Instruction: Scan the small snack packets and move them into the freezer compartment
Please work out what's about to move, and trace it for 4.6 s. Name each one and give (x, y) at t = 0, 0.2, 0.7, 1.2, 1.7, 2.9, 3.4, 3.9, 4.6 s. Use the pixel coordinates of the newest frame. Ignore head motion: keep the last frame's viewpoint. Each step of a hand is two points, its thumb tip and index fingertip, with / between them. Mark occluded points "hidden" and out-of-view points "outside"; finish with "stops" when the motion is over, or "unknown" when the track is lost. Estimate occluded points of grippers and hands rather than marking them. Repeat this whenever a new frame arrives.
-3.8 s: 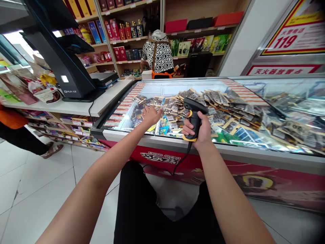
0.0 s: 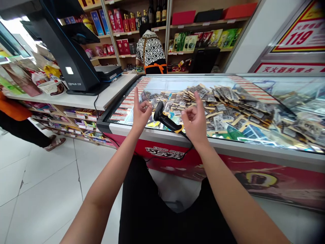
black and yellow barcode scanner: (165, 119) (165, 119) (165, 119) (161, 116) (130, 106) (133, 110) (129, 108) (124, 108) (118, 107)
left hand: (152, 104)/(138, 88) (157, 114)/(140, 94) (158, 125)/(155, 121) (163, 110)/(163, 114) (124, 99)/(134, 105) (127, 102)/(137, 111) (122, 102)/(133, 110) (115, 104)/(127, 110) (114, 99)/(123, 108)
right hand: (182, 112)/(192, 92) (195, 113)/(213, 89) (173, 133)/(176, 120) (167, 129)/(168, 122) (164, 111)/(163, 109) (156, 106)/(158, 102) (154, 105)/(156, 102) unknown

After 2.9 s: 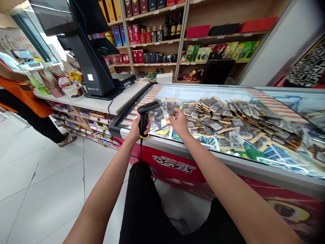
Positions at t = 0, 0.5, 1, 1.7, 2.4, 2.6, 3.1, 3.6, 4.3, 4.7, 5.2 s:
black and yellow barcode scanner: (145, 117) (141, 116) (136, 115) (131, 113) (136, 118) (140, 120) (136, 118) (128, 114) (131, 115) (131, 115) (148, 120)
small dark snack packet: hidden hidden hidden hidden (181, 106) (181, 107) (182, 108) (147, 111) hidden hidden hidden
small dark snack packet: hidden hidden hidden hidden hidden hidden hidden hidden (167, 107) (166, 103) (180, 103)
left hand: (140, 109)/(148, 118) (135, 109)/(144, 117) (128, 110)/(139, 117) (128, 105)/(135, 115) (132, 116)/(140, 122) (136, 118)/(142, 125) (132, 113)/(139, 120) (124, 108)/(132, 116) (129, 111)/(132, 119) (128, 110)/(134, 116) (146, 117)/(153, 122)

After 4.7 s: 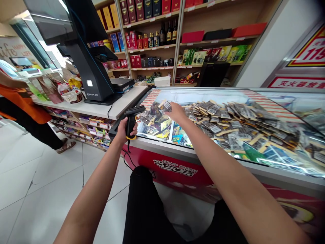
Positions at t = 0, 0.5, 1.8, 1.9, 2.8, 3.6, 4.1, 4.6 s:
black and yellow barcode scanner: (132, 120) (148, 125) (133, 120) (134, 121) (136, 120) (144, 121) (156, 126) (134, 118)
small dark snack packet: (165, 107) (179, 107) hidden hidden hidden hidden hidden hidden
small dark snack packet: hidden hidden hidden hidden hidden (189, 105) (186, 111) hidden
left hand: (128, 115)/(134, 122) (146, 122)/(153, 127) (130, 114)/(135, 123) (131, 115)/(137, 123) (133, 115)/(138, 123) (142, 118)/(147, 124) (153, 124)/(159, 131) (132, 113)/(140, 118)
right hand: (165, 112)/(167, 107) (181, 104)/(182, 98) (163, 112)/(163, 107) (172, 111)/(175, 106) (176, 116)/(186, 101) (182, 104)/(186, 101) (182, 103)/(183, 102) unknown

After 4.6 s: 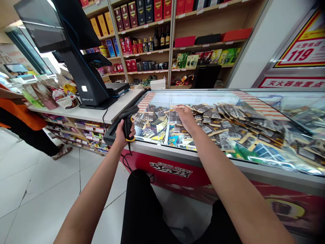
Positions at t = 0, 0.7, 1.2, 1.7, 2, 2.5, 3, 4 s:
black and yellow barcode scanner: (128, 121) (132, 123) (134, 124) (154, 126) (153, 127) (142, 122) (147, 122) (143, 123)
left hand: (125, 117)/(134, 122) (128, 118)/(134, 126) (131, 119)/(136, 127) (151, 122)/(158, 129) (151, 123)/(157, 130) (137, 116)/(146, 124) (143, 117)/(152, 124) (140, 122)/(148, 125)

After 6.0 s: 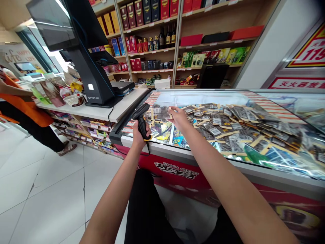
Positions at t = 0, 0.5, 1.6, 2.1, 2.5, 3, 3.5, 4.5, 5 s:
black and yellow barcode scanner: (142, 120) (145, 120) (150, 122) (146, 121) (147, 121) (147, 121) (148, 120) (153, 122) (157, 125)
small dark snack packet: hidden hidden (173, 111) (173, 107) (158, 111) hidden hidden hidden hidden
small dark snack packet: hidden hidden hidden hidden hidden hidden hidden (180, 96) (180, 109)
left hand: (136, 116)/(145, 123) (141, 116)/(148, 123) (147, 120)/(153, 127) (143, 118)/(150, 124) unknown
right hand: (166, 110)/(169, 108) (170, 108)/(170, 108) (172, 111)/(173, 106) (168, 111)/(171, 103) (156, 105)/(160, 99) (181, 113)/(186, 108) (177, 111)/(181, 111) (178, 96)/(181, 93) (179, 103)/(180, 101)

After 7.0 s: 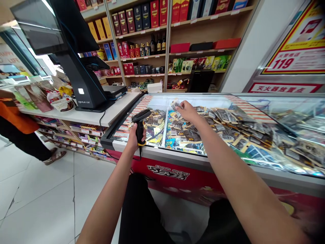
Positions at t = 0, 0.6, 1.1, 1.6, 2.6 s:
small dark snack packet: (176, 106) (168, 113) (166, 110) (152, 115) hidden
right hand: (175, 109)/(178, 109) (166, 117)/(168, 114) (164, 114)/(167, 111) (151, 110)/(153, 110) (178, 108)/(180, 105)

